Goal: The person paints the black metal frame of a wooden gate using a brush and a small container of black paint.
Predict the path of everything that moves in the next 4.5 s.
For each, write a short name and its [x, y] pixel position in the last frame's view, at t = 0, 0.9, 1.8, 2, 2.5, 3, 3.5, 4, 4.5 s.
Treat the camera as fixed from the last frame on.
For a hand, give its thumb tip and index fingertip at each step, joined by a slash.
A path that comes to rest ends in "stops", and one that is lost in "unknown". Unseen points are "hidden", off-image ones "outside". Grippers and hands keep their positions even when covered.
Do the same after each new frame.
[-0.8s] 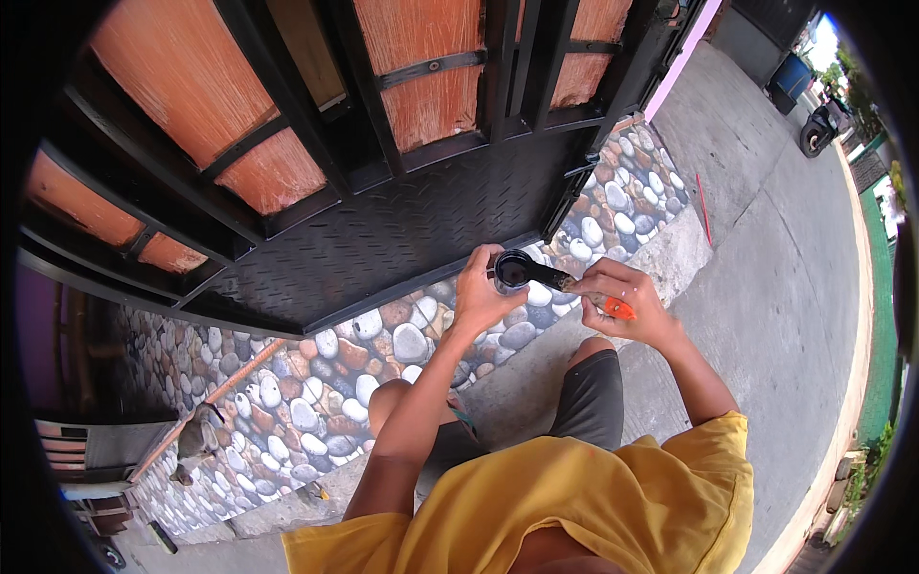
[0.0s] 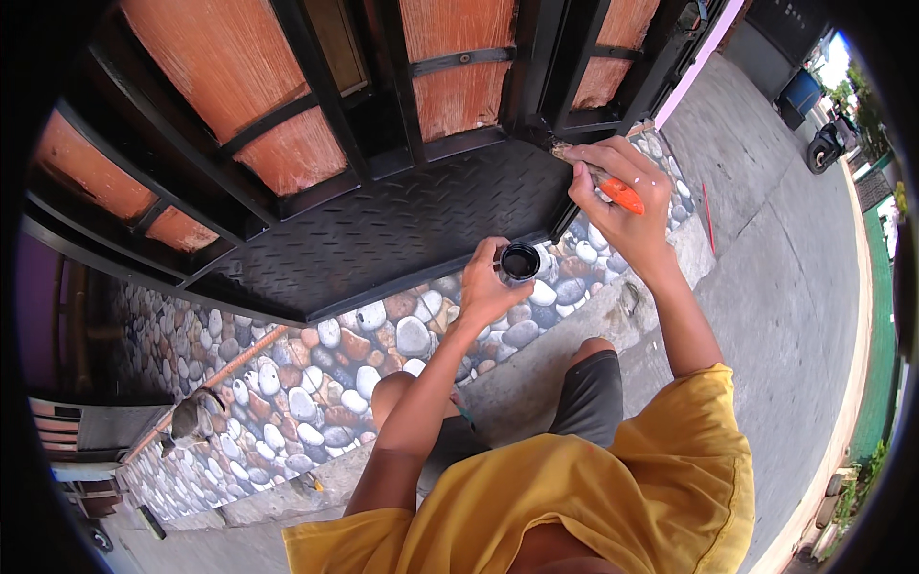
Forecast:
paintbrush with orange handle: [586, 169] [609, 130] [678, 26] [621, 89] outside [530, 130] [502, 126] [506, 125] [493, 147]
small container of black paint: [518, 264] [520, 265] [524, 263] [523, 263] [519, 263] [512, 266] [504, 266] [503, 270] [500, 274]
right hand: [581, 166]/[574, 149] [594, 122]/[591, 108] [664, 22]/[653, 11] [622, 85]/[613, 74] outside [549, 141]/[535, 121] [497, 132]/[500, 113] [493, 136]/[501, 117] [479, 161]/[492, 135]

